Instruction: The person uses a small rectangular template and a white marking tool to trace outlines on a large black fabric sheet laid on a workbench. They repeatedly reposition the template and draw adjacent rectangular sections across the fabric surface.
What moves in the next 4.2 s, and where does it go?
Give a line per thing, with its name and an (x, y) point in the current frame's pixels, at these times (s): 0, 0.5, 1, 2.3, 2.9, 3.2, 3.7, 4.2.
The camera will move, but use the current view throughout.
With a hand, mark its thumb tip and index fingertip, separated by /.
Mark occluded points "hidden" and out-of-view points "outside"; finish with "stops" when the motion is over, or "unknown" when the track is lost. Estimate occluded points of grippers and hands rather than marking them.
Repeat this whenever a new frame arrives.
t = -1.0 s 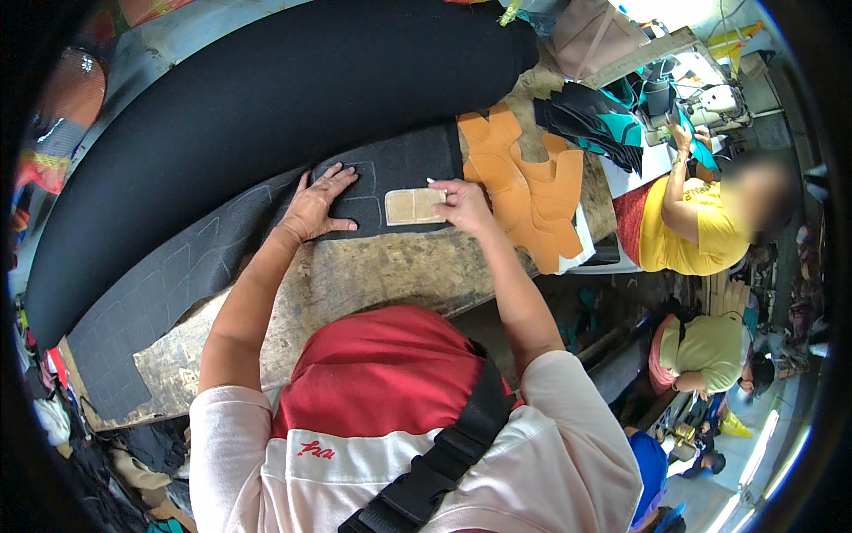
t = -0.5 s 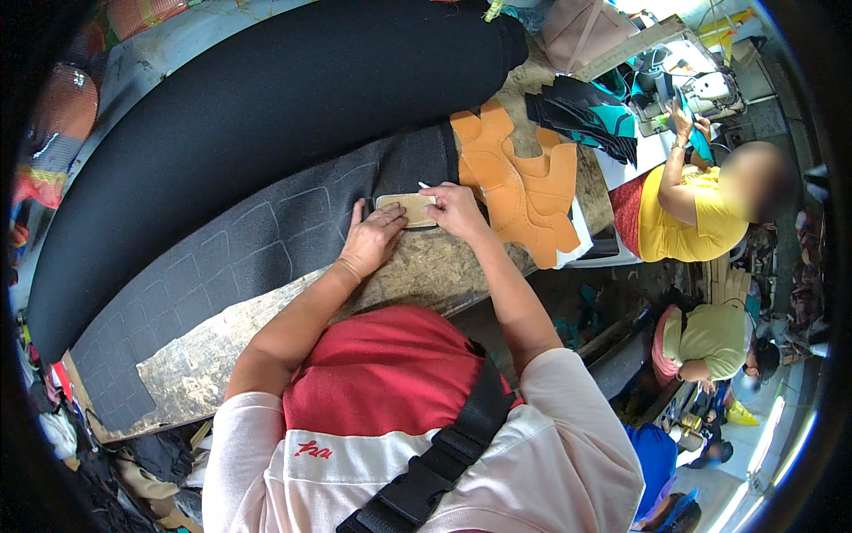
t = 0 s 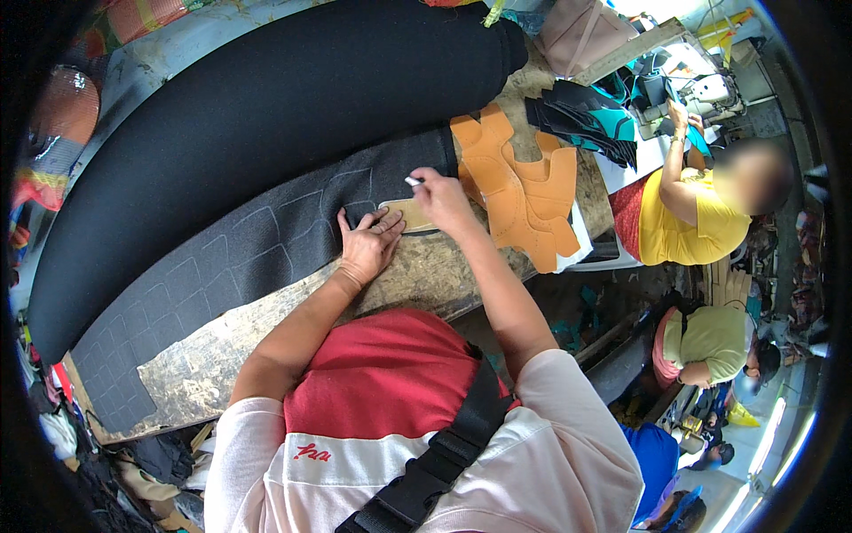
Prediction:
tan rectangular cardboard template: (410, 215) (411, 215) (418, 187) (404, 179) (413, 216) (280, 294) (166, 316) (166, 316)
white chalk stick: (413, 181) (433, 198) (441, 227) (414, 161) (440, 173) (321, 248) (247, 273) (247, 273)
left hand: (395, 239)/(402, 225) (396, 236)/(402, 227) (399, 218)/(401, 184) (389, 195)/(387, 180) (403, 230)/(400, 221) (279, 305)/(277, 311) (159, 368)/(151, 369) (159, 394)/(152, 394)
right hand: (418, 189)/(415, 183) (433, 203)/(434, 202) (444, 221)/(445, 219) (412, 161)/(412, 161) (438, 182)/(437, 176) (324, 258)/(314, 242) unknown

